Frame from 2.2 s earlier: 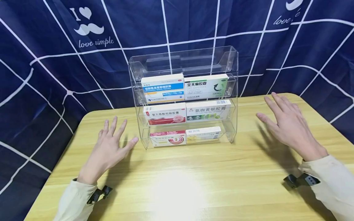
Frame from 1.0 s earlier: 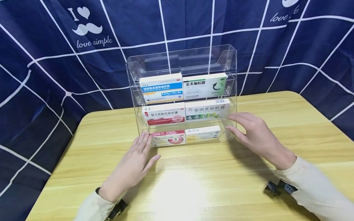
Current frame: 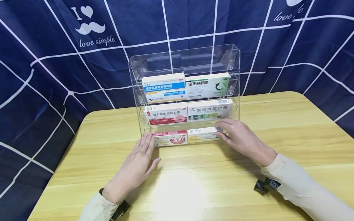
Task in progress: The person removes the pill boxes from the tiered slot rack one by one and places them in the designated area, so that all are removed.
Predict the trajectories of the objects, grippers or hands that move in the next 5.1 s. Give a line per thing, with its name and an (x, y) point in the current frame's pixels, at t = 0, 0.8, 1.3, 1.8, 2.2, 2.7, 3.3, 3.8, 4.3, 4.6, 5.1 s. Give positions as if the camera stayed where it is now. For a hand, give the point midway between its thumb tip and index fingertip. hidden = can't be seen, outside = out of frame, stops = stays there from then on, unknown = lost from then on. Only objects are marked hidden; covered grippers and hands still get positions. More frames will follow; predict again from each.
yellow and white pill box: (204, 135) (206, 134) (210, 129) (215, 143) (210, 151) stops
right hand: (221, 130) (225, 130) (233, 123) (236, 134) (230, 142) (227, 145) (231, 144) (233, 146) (235, 141) (227, 138) (200, 133)

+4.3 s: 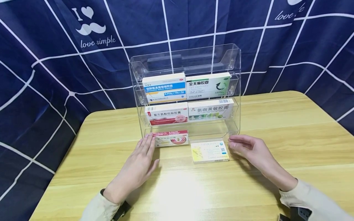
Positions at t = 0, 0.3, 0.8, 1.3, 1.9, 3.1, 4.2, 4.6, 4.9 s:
small white pill box with magenta arcs: (171, 138) (171, 138) (171, 138) (171, 139) (175, 136) (179, 136) (175, 150) (175, 153) (174, 152)
right hand: (236, 141) (228, 138) (201, 133) (190, 135) (194, 131) (201, 131) (195, 143) (195, 145) (193, 145)

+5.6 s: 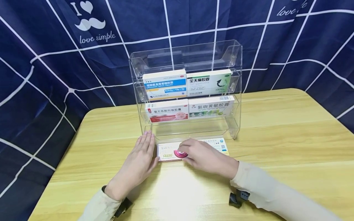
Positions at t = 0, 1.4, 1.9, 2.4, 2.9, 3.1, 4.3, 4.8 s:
white pill box with green cartoon strip: (211, 107) (211, 107) (211, 107) (211, 107) (210, 107) (211, 107) (218, 91) (221, 102)
right hand: (187, 158) (188, 158) (192, 149) (223, 104) (234, 102) (235, 102) (248, 88) (250, 98)

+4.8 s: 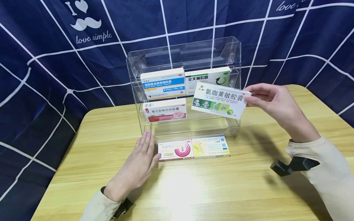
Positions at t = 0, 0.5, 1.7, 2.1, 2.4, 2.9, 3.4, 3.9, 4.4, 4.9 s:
white pill box with green cartoon strip: (220, 101) (223, 117) (220, 154) (221, 160) (221, 165) (221, 168) stops
right hand: (250, 96) (251, 109) (244, 142) (244, 148) (243, 153) (242, 157) (242, 157) (243, 153) (242, 140) (234, 124)

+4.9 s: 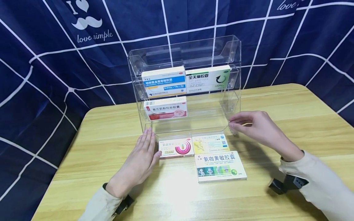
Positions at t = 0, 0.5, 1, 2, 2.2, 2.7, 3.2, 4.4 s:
white pill box with red band: (166, 109) (166, 109) (166, 109) (166, 109) (166, 109) (166, 108) (166, 107) (169, 102)
right hand: (234, 123) (218, 114) (204, 108) (193, 104) (192, 103) (191, 103) (190, 102) (196, 98)

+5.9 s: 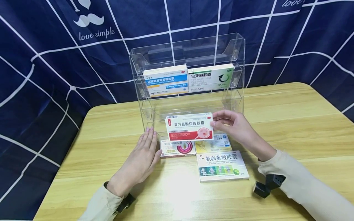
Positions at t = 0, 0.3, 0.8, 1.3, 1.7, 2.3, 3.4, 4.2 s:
white pill box with red band: (190, 127) (191, 135) (188, 145) (186, 152) (185, 159) (180, 168) (175, 172) (175, 171)
right hand: (217, 120) (218, 126) (214, 136) (211, 142) (208, 147) (203, 156) (195, 169) (179, 181)

